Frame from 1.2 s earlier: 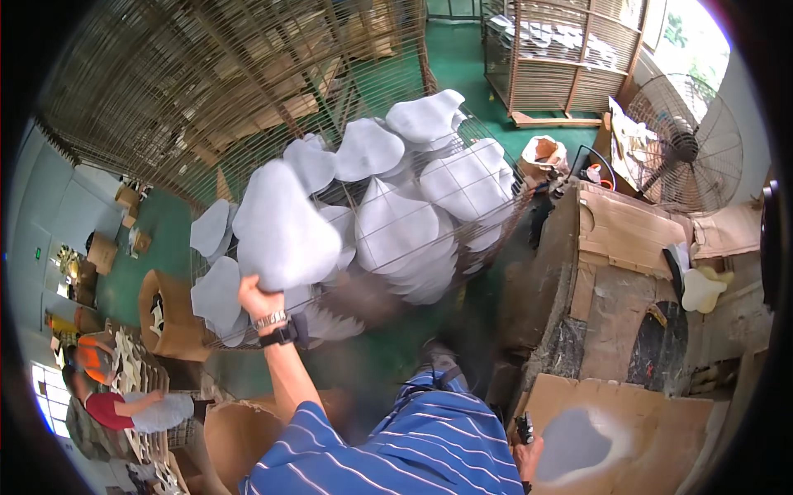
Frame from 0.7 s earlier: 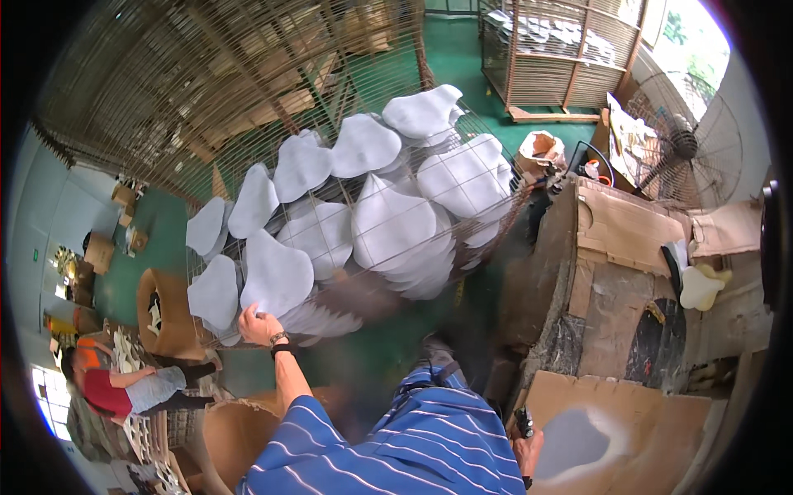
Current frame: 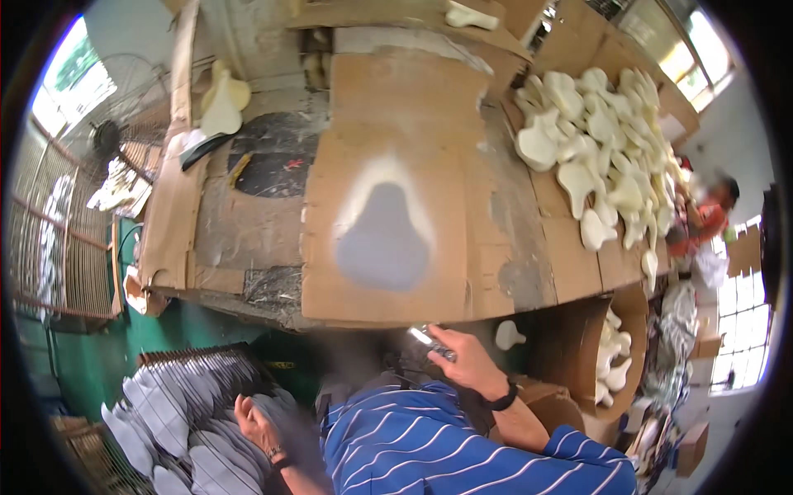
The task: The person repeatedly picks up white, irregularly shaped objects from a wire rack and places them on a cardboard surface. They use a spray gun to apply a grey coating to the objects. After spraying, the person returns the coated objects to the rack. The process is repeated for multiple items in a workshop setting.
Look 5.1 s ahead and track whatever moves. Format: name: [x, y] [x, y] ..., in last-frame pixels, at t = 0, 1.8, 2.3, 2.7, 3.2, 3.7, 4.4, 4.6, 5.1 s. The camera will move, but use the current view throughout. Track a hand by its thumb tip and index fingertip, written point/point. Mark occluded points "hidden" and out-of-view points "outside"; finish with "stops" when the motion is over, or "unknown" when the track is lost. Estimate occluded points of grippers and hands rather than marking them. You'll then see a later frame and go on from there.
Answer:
metal spray gun: [432, 343] [472, 366] [481, 375] [480, 384] [494, 397] [472, 407] [487, 387] [483, 376] [472, 316]
left hand: [251, 408]/[239, 397] [290, 388]/[286, 381] [289, 380]/[288, 373] [289, 379]/[288, 373] [289, 378]/[289, 372] [300, 346]/[301, 341] [344, 273]/[337, 257] [342, 275]/[331, 260] [347, 269]/[342, 259]
right hand: [432, 356]/[433, 326] [466, 377]/[479, 343] [476, 391]/[489, 355] [473, 399]/[486, 363] [488, 411]/[502, 378] [467, 419]/[481, 392] [481, 399]/[493, 373] [482, 388]/[491, 358] [468, 326]/[473, 310]

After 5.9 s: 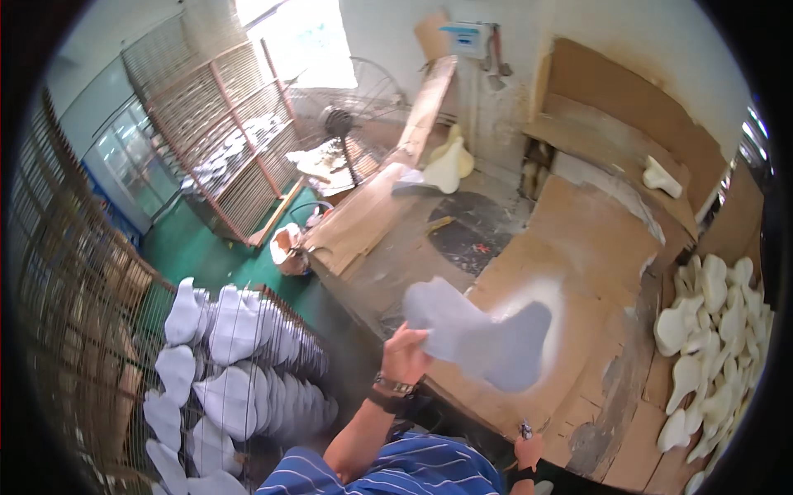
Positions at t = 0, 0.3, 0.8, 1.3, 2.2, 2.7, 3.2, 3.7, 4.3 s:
metal spray gun: [525, 431] [536, 427] hidden hidden [543, 425] [523, 433] [518, 443] outside [487, 491]
grey saddle-shaped sheet: [451, 324] [298, 337] [169, 384] [205, 435] [198, 429] hidden hidden hidden hidden
left hand: [420, 331]/[429, 314] [285, 359]/[294, 339] [164, 410]/[157, 396] [232, 461]/[212, 461] [232, 455]/[218, 446] [357, 410]/[359, 402] [402, 382]/[403, 378] [426, 367]/[431, 365] [420, 369]/[429, 363]
right hand: [521, 438]/[527, 434] [529, 434]/[534, 433] [525, 422]/[528, 420] [524, 422]/[526, 419] [539, 438]/[539, 434] [519, 437]/[523, 439] [511, 451]/[522, 444] outside/[479, 492] outside/[506, 479]

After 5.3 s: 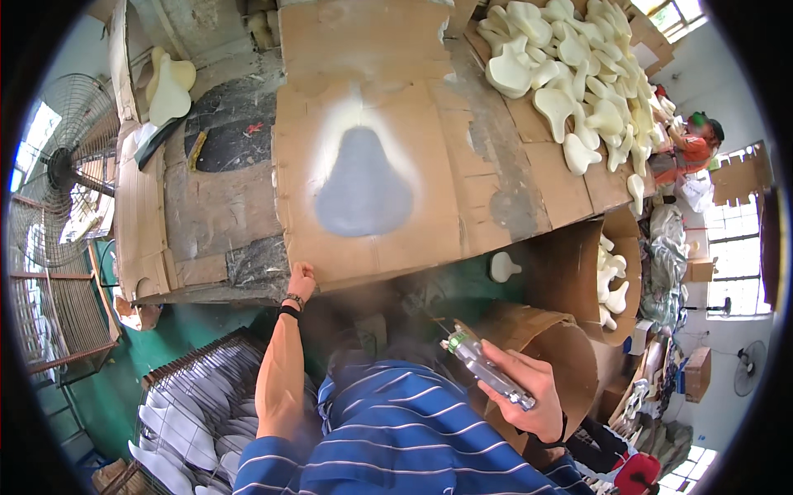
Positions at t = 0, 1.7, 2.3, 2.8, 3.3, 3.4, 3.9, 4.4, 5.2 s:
metal spray gun: [484, 366] [508, 318] [531, 322] [502, 337] [524, 339] [512, 341] [496, 331] [456, 325] [405, 377]
grey saddle-shaped sheet: [363, 189] [363, 189] [363, 189] [363, 189] [363, 189] [363, 189] [359, 179] [276, 253] [231, 494]
left hand: [308, 280]/[310, 270] [306, 278]/[309, 271] [306, 277]/[308, 270] [303, 278]/[305, 270] [328, 244]/[320, 231] [327, 225]/[319, 210] [322, 191]/[322, 190] [236, 303]/[233, 284] outside
right hand: [486, 385]/[488, 343] [501, 343]/[507, 299] [520, 336]/[531, 307] [493, 355]/[500, 325] [513, 351]/[522, 327] [506, 351]/[514, 327] [492, 342]/[498, 317] [456, 338]/[450, 308] [417, 389]/[384, 370]

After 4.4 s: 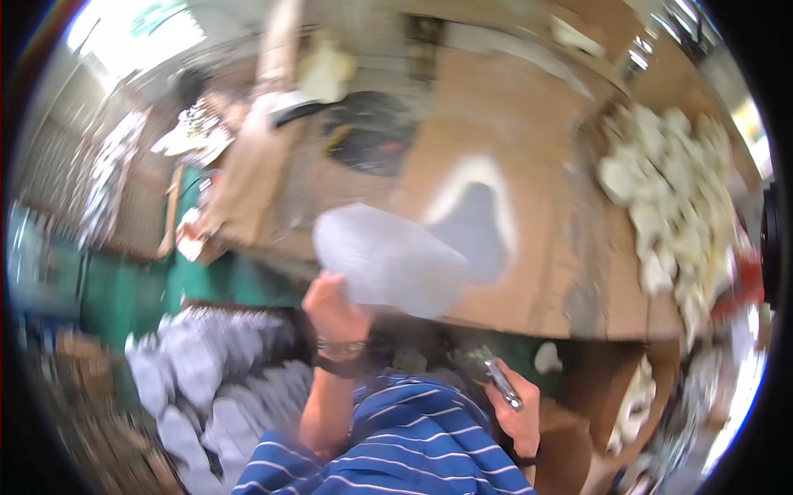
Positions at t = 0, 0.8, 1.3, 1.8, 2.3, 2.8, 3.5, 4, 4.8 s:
metal spray gun: [498, 379] [451, 392] [467, 394] [509, 397] [523, 403] [534, 392] [539, 369] [550, 394] [546, 403]
grey saddle-shaped sheet: [388, 259] [192, 441] [239, 400] stops
left hand: [338, 280]/[342, 264] [235, 465]/[226, 455] [271, 470]/[280, 449] [348, 378]/[344, 387] [335, 324]/[340, 332] [344, 356]/[345, 361] [353, 341]/[352, 344] [353, 347]/[353, 350] [357, 349]/[357, 351]
right hand: [493, 389]/[500, 363] [450, 411]/[433, 386] [475, 412]/[457, 389] [504, 410]/[513, 380] [514, 413]/[535, 384] [528, 402]/[544, 372] [528, 381]/[550, 350] [540, 405]/[559, 378] [532, 417]/[550, 388]

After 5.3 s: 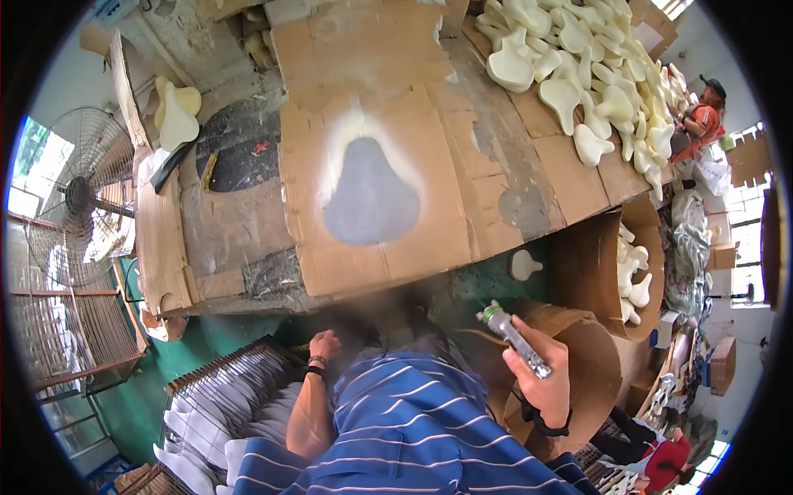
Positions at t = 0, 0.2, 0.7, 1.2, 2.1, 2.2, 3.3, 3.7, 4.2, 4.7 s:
metal spray gun: [514, 339] [515, 331] [527, 322] [520, 322] [454, 161] stops
left hand: [330, 330]/[331, 331] [332, 328]/[333, 329] [338, 274]/[333, 275] [331, 224]/[312, 219] [358, 404]/[356, 403] [358, 402]/[356, 400] [339, 382]/[336, 380] [329, 288]/[324, 284] [330, 229]/[323, 221] [329, 225]/[322, 217]
right hand: [510, 351]/[518, 318] [504, 348]/[513, 312] [515, 337]/[527, 303] [512, 333]/[519, 305] [425, 206]/[427, 196] [423, 204]/[425, 196] [431, 222]/[438, 204] [442, 232]/[450, 222] stops

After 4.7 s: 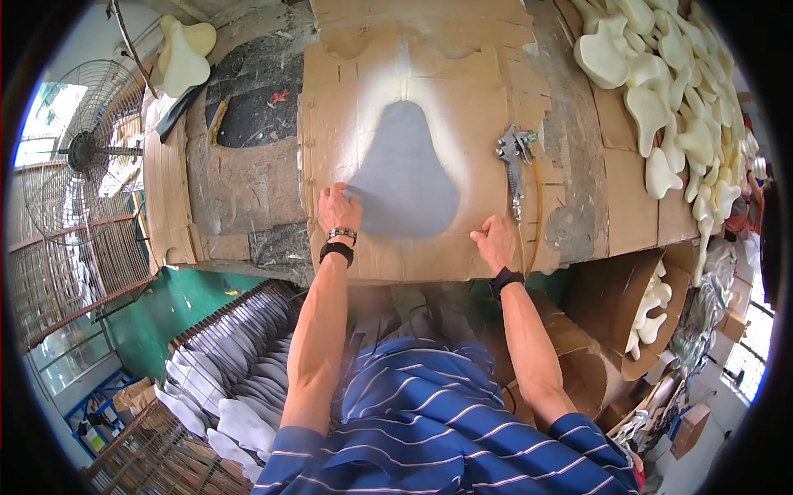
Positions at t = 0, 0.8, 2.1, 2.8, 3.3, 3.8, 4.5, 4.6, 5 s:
left hand: [351, 199]/[344, 188] [368, 196]/[358, 172] [371, 251]/[366, 251] [386, 253]/[378, 251] [390, 254]/[380, 251] [391, 256]/[380, 251] [386, 239]/[384, 243] [388, 224]/[393, 230] [392, 222]/[389, 213]
right hand: [476, 235]/[488, 228] [476, 236]/[488, 229] [476, 234]/[485, 230] [409, 232]/[408, 228] [405, 229]/[410, 229] [410, 235]/[412, 231] [422, 211]/[425, 205] [420, 221]/[423, 214] [422, 268]/[420, 259]

